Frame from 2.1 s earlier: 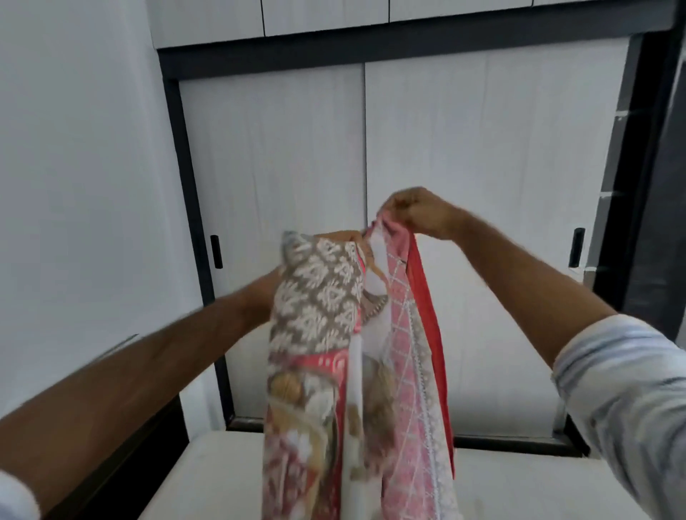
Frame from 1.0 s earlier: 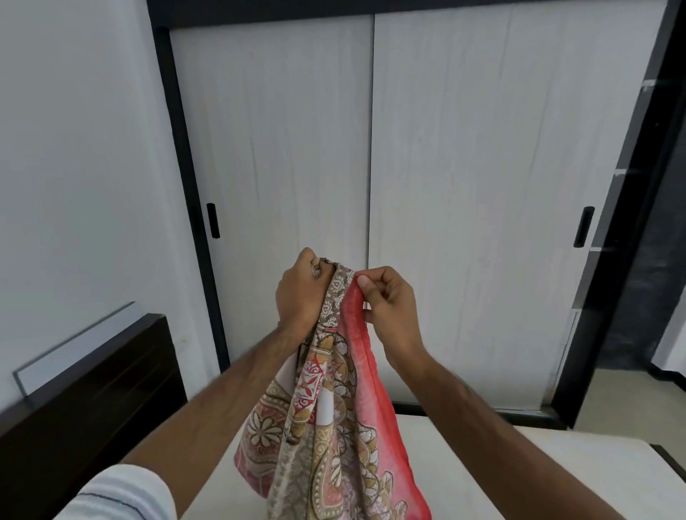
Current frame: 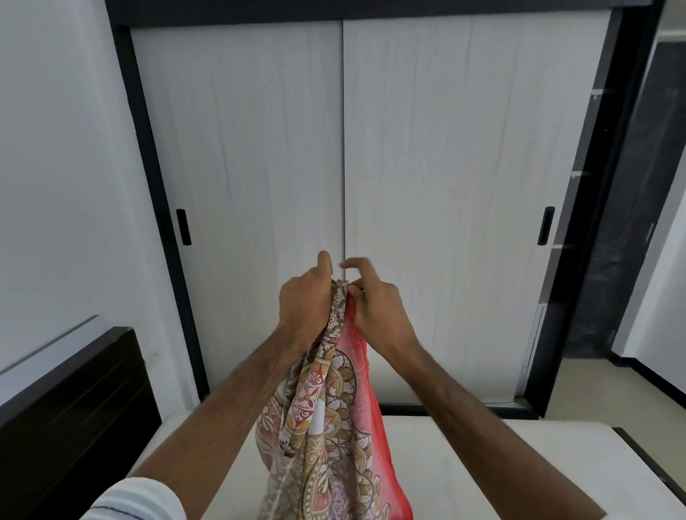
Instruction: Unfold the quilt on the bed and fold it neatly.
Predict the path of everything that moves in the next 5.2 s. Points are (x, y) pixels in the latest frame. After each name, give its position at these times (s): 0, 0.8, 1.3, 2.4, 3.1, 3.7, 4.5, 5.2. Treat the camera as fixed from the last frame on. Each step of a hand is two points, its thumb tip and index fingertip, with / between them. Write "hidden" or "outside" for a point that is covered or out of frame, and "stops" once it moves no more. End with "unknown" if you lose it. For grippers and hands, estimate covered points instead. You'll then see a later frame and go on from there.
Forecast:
pink and beige patchwork quilt: (327, 413) (335, 439) (356, 418) (499, 354) (404, 298) (379, 329) (265, 330) (309, 434)
left hand: (335, 280)/(325, 269) (336, 296)/(330, 290) (354, 316)/(352, 327) (339, 353)/(334, 352) (256, 134)/(238, 126) (94, 78)/(115, 50) outside (216, 314)/(212, 309)
right hand: (353, 287)/(340, 266) (338, 299)/(356, 279) (397, 264)/(406, 248) (629, 165)/(629, 147) (620, 129)/(617, 113) (653, 117)/(614, 81) outside (425, 311)/(411, 301)

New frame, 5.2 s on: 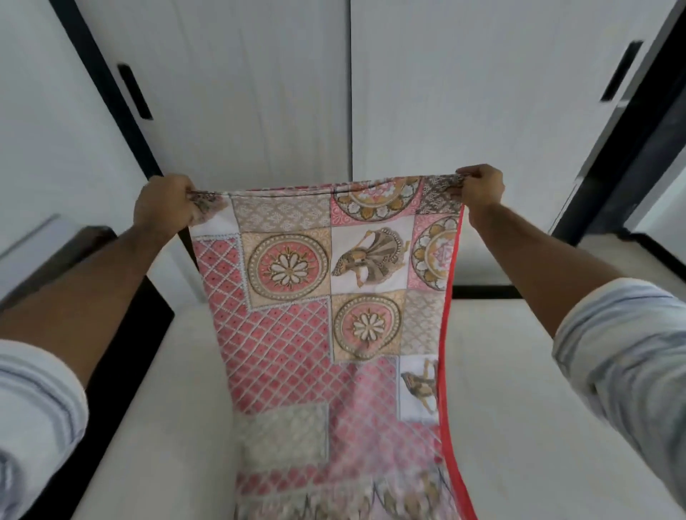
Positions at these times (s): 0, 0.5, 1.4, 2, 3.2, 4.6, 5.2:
pink and beige patchwork quilt: (334, 343) (337, 458) (344, 477) (346, 479) (324, 498) (323, 485) (384, 484)
left hand: (195, 208)/(188, 201) (218, 367)/(215, 368) outside (266, 493)/(275, 472) (194, 506)/(200, 477) (267, 489)/(261, 452) (376, 499)/(376, 469)
right hand: (476, 194)/(458, 180) (463, 348)/(451, 340) outside (406, 438)/(392, 423) (456, 504)/(466, 470) (323, 510)/(330, 471) (413, 483)/(413, 474)

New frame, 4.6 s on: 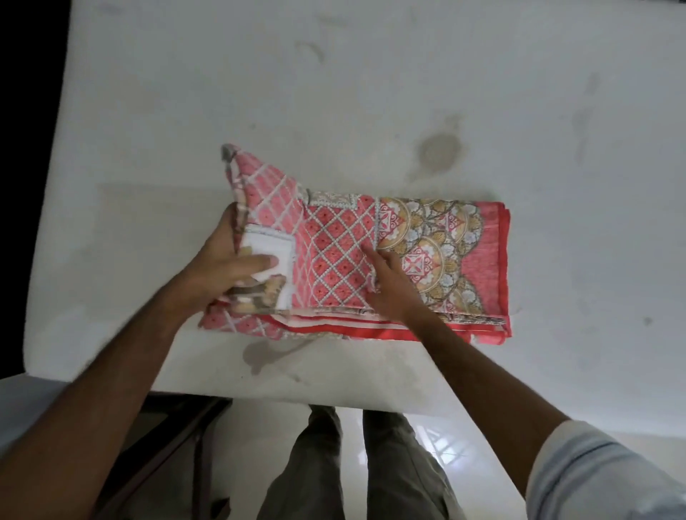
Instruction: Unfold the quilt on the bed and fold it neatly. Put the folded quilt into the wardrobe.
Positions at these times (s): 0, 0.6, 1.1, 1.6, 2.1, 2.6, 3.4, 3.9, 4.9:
pink and beige patchwork quilt: (359, 263) (444, 268) (439, 266) (436, 269) (470, 322) outside outside outside outside
left hand: (277, 264)/(261, 214) (432, 283)/(437, 250) (407, 290)/(384, 246) (391, 273)/(370, 242) (431, 276)/(423, 273) outside unknown
right hand: (355, 287)/(364, 246) (489, 271)/(483, 259) (430, 250)/(444, 211) (473, 239)/(515, 226) (546, 328)/(522, 321) outside unknown

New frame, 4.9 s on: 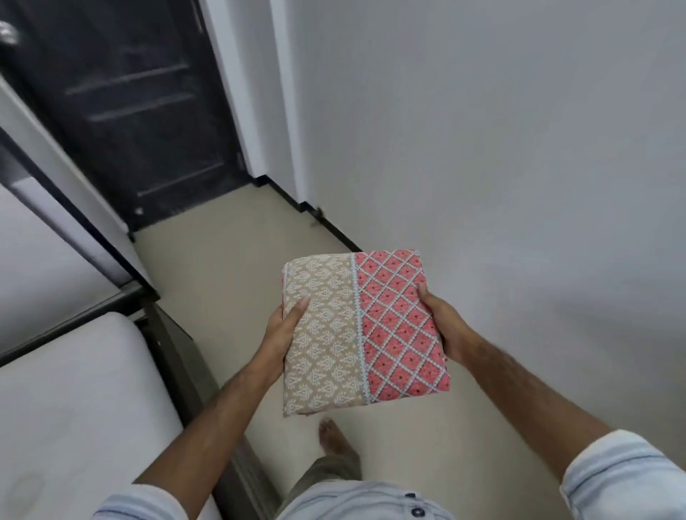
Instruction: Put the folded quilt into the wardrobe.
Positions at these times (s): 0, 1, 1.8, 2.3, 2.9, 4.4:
pink and beige patchwork quilt: (361, 329) (153, 156) outside outside outside hidden
left hand: (311, 302)/(312, 301) (112, 169)/(115, 180) outside outside outside unknown
right hand: (415, 288)/(399, 300) (158, 130)/(160, 149) outside outside outside unknown

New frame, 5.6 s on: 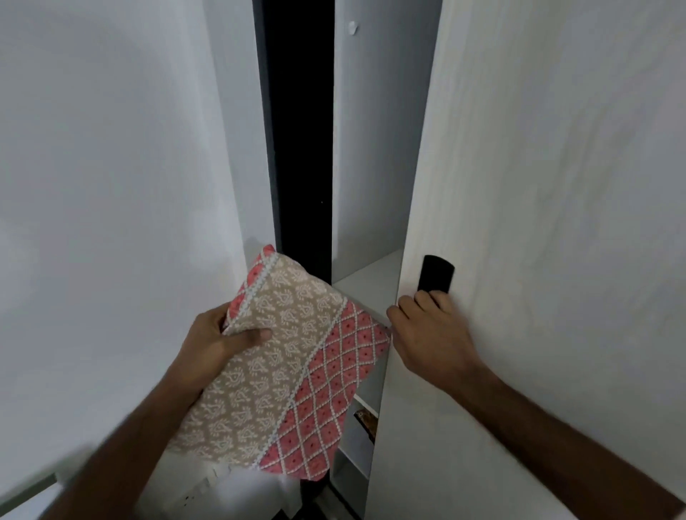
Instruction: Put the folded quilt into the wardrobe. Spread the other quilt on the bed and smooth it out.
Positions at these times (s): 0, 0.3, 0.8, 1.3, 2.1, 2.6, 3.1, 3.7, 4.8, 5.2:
pink and beige patchwork quilt: (284, 367) (335, 265) (431, 271) (432, 255) (438, 254) (438, 254) (438, 254) hidden hidden hidden
light wood-grain sliding wardrobe door: (552, 257) (605, 255) (605, 255) (605, 255) (605, 255) outside outside (606, 214) (463, 183) (417, 222)
left hand: (274, 339)/(267, 315) (314, 244)/(310, 225) (409, 244)/(402, 207) (418, 270)/(415, 253) (616, 296)/(640, 236) outside (595, 286)/(595, 240) (433, 248)/(432, 184) (325, 218)/(317, 164) (251, 294)/(226, 242)
right hand: (398, 330)/(400, 321) (363, 311)/(379, 260) (412, 287)/(431, 277) (425, 277)/(444, 264) (594, 302)/(657, 231) outside (633, 324)/outside (449, 240)/(497, 182) (341, 226)/(358, 158) (253, 300)/(266, 234)

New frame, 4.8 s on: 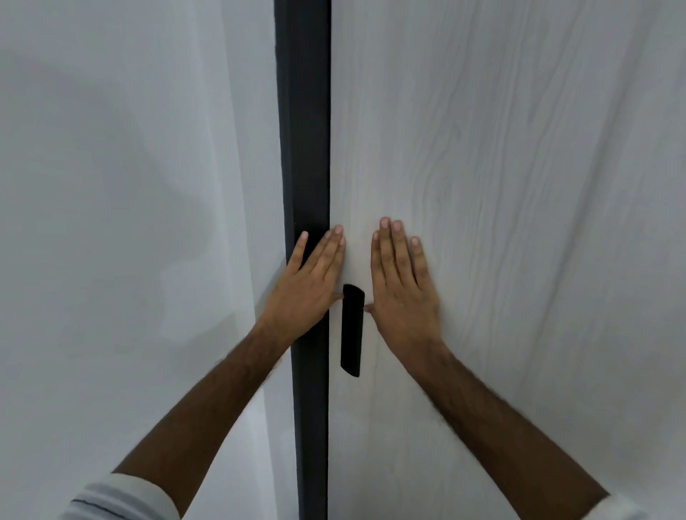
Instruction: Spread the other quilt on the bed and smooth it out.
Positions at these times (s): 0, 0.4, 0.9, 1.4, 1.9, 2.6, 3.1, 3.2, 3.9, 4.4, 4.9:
light wood-grain sliding wardrobe door: (498, 257) (452, 296) (452, 296) hidden hidden hidden hidden hidden hidden hidden hidden
left hand: (345, 288)/(338, 234) (271, 385)/(244, 325) unknown
right hand: (365, 299)/(387, 232) (274, 391)/(288, 314) unknown

